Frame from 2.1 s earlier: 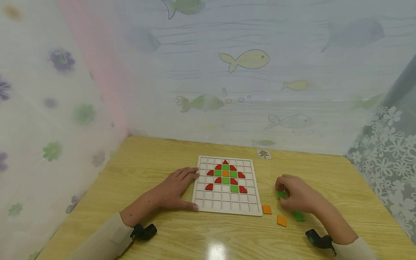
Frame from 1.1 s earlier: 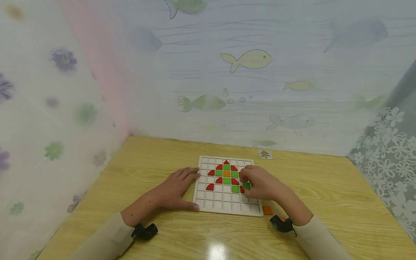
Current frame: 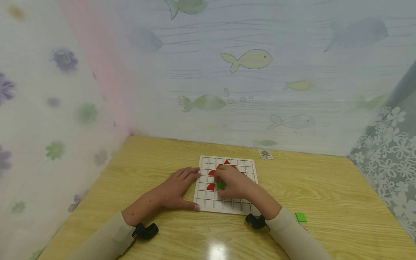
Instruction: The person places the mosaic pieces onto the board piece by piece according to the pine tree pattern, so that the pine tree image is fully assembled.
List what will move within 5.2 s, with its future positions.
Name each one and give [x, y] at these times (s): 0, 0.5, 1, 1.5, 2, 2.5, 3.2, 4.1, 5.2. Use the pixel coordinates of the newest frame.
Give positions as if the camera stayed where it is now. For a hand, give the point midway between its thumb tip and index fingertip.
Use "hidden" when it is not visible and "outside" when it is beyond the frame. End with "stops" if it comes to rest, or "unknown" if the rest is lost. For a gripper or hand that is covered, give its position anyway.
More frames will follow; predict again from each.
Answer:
orange square tile: [268, 210] [268, 210] [268, 210] [268, 210] [268, 210] [268, 210] [268, 210] [269, 212] [256, 198]
right hand: [217, 187] [216, 188] [219, 187] [240, 190] [264, 197] [277, 207] [267, 211] [265, 212] [254, 199]

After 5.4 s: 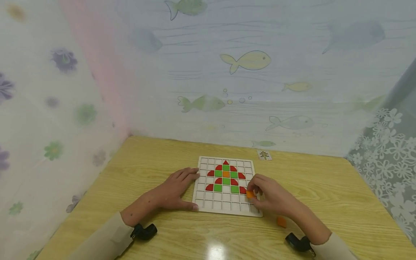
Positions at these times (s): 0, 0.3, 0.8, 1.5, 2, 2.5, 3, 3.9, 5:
orange square tile: [250, 194] [241, 189] [229, 186] stops
right hand: [248, 196] [238, 190] [227, 188] [224, 189] [225, 189] [231, 190] [244, 194] [271, 204] [292, 213]

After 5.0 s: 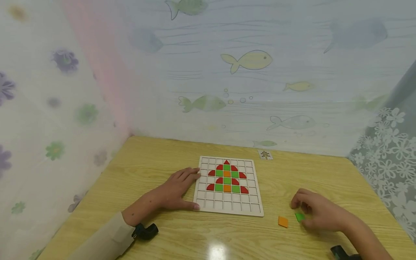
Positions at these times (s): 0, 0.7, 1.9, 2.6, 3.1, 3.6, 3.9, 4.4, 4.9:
green square tile: [300, 216] [294, 211] [253, 196] [230, 187] [225, 190] stops
right hand: [294, 214] [288, 211] [251, 196] [228, 189] [224, 190] [226, 190] [236, 190] [256, 200] [271, 216]

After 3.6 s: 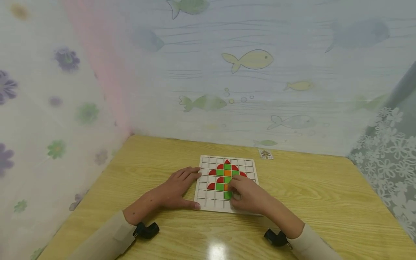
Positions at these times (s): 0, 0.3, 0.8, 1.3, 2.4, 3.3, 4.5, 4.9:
orange square tile: [285, 223] [285, 223] [285, 223] [283, 219] [279, 219] [247, 212] [230, 204] [228, 204]
right hand: [229, 195] [239, 195] [260, 205] [276, 220] [275, 219] [245, 213] [229, 205] [227, 204]

